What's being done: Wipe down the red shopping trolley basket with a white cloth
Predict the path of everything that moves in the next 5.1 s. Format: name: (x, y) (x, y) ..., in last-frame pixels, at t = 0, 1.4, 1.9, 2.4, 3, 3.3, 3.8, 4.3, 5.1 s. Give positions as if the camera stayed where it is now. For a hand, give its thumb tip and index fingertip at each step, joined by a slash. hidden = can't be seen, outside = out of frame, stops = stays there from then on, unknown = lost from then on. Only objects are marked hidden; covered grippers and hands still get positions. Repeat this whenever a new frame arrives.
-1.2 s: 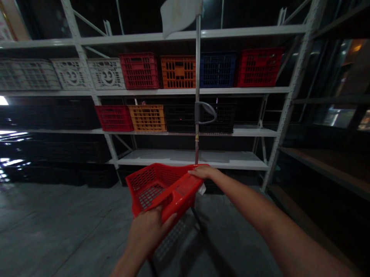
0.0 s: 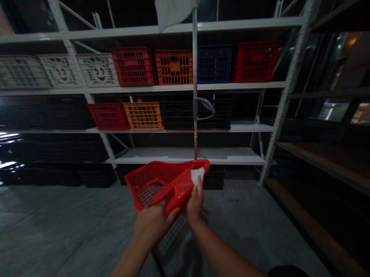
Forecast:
red shopping trolley: (165, 191) (166, 200) (167, 200) (169, 199) (168, 196) (170, 195) (176, 195) stops
white cloth: (198, 175) hidden (200, 187) (209, 184) (223, 174) (230, 169) (206, 169) (205, 145) (199, 172)
left hand: (176, 208)/(165, 205) (157, 226)/(152, 217) (180, 213)/(170, 199) (180, 215)/(171, 199) (177, 210)/(168, 194) (170, 208)/(165, 192) (165, 209)/(163, 192) (157, 205)/(159, 191) (153, 198)/(159, 185)

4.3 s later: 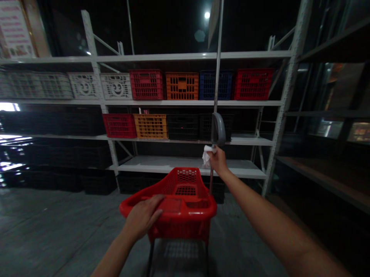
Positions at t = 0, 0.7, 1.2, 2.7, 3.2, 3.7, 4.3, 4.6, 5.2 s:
red shopping trolley: (179, 202) (180, 201) (181, 195) (179, 205) (181, 215) (185, 216) stops
white cloth: (208, 155) (201, 180) (196, 199) (179, 216) (183, 192) (162, 207) (163, 190) (163, 182) (164, 182)
left hand: (161, 209)/(163, 197) (158, 203)/(163, 191) (190, 210)/(188, 202) (162, 225)/(159, 229) (150, 234)/(151, 235) (143, 227)/(140, 236) (141, 228)/(139, 239) stops

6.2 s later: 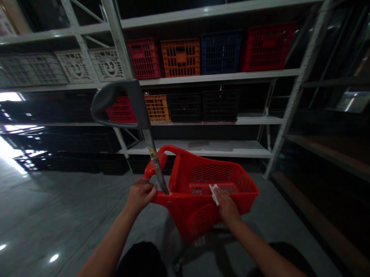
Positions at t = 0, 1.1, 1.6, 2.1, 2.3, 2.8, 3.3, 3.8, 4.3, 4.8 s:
red shopping trolley: (197, 191) (198, 186) (195, 180) (193, 182) (194, 182) stops
white cloth: (215, 193) (181, 185) (194, 184) (205, 183) (209, 183) (211, 185) (247, 181) (201, 226) (205, 239) (215, 246)
left hand: (156, 186)/(154, 193) (158, 176)/(156, 180) (161, 173)/(158, 176) (155, 173)/(153, 177) (155, 175)/(154, 177) (155, 176)/(154, 179) (156, 174)/(155, 173) (206, 234)/(201, 208) (202, 230)/(203, 232) (211, 239)/(213, 244)
right hand: (218, 201)/(210, 189) (185, 194)/(180, 180) unknown

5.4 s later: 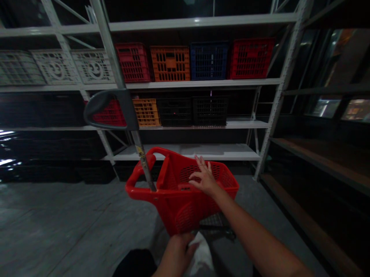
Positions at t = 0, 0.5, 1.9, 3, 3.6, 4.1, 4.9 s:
white cloth: (201, 255) (180, 238) (177, 243) (162, 190) (166, 188) (164, 190) (168, 191)
left hand: (196, 244)/(197, 249) (177, 225)/(177, 225) (179, 240)/(174, 234) (153, 184)/(149, 188) (154, 184)/(151, 188) (154, 186)/(150, 189) (151, 187)/(145, 190)
right hand: (191, 183)/(190, 181) (181, 227)/(175, 224) (185, 217)/(182, 223) (171, 198)/(162, 188) (171, 197)/(164, 187) (163, 196)/(159, 186) (170, 199)/(164, 189)

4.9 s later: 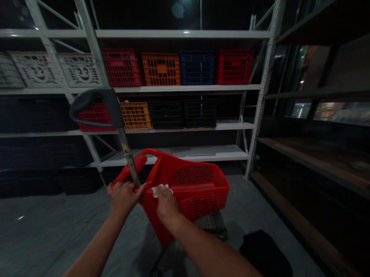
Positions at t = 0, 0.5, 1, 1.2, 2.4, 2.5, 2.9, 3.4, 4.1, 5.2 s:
red shopping trolley: (176, 192) (171, 195) (161, 193) (162, 192) (160, 195) (160, 195) (160, 196) (164, 198) (170, 198) (172, 200)
white cloth: (161, 190) (221, 192) (197, 204) (203, 198) (205, 202) (201, 214) (207, 193) (204, 222) (207, 211) (197, 200)
left hand: (143, 186)/(137, 190) (132, 185)/(124, 179) (186, 194)/(184, 199) (180, 195)/(179, 201) (175, 203)/(175, 209) (174, 205)/(174, 211) (171, 209)/(171, 215) (170, 212)/(170, 219) (195, 225)/(190, 222) (187, 231)/(179, 239)
right hand: (163, 197)/(157, 188) (225, 201)/(216, 190) (204, 214)/(195, 204) (210, 208)/(201, 199) (208, 213)/(203, 202) (206, 226)/(200, 214) (214, 202)/(207, 193) (212, 232)/(204, 223) (217, 225)/(206, 214) (202, 205)/(194, 197)

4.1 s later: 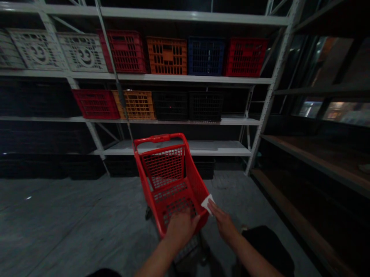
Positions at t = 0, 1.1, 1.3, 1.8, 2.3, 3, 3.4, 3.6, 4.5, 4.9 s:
white cloth: (208, 203) (199, 192) (197, 191) (194, 186) (187, 226) (184, 208) (196, 182) (192, 190) (191, 183) (180, 185)
left hand: (196, 215)/(191, 213) (189, 221)/(180, 228) (187, 220)/(178, 227) (178, 228)/(169, 235) (167, 237)/(159, 244) (176, 220)/(171, 226) (173, 219)/(169, 222) (172, 219)/(169, 223) (157, 207)/(157, 209) (173, 188)/(169, 192)
right hand: (217, 217)/(207, 206) (204, 197)/(196, 189) (201, 199)/(195, 189) (198, 191)/(192, 185) (193, 244)/(182, 236) (182, 223)/(175, 213) (198, 189)/(191, 183) (190, 199)/(184, 191) (190, 192)/(182, 184) (177, 195)/(174, 186)

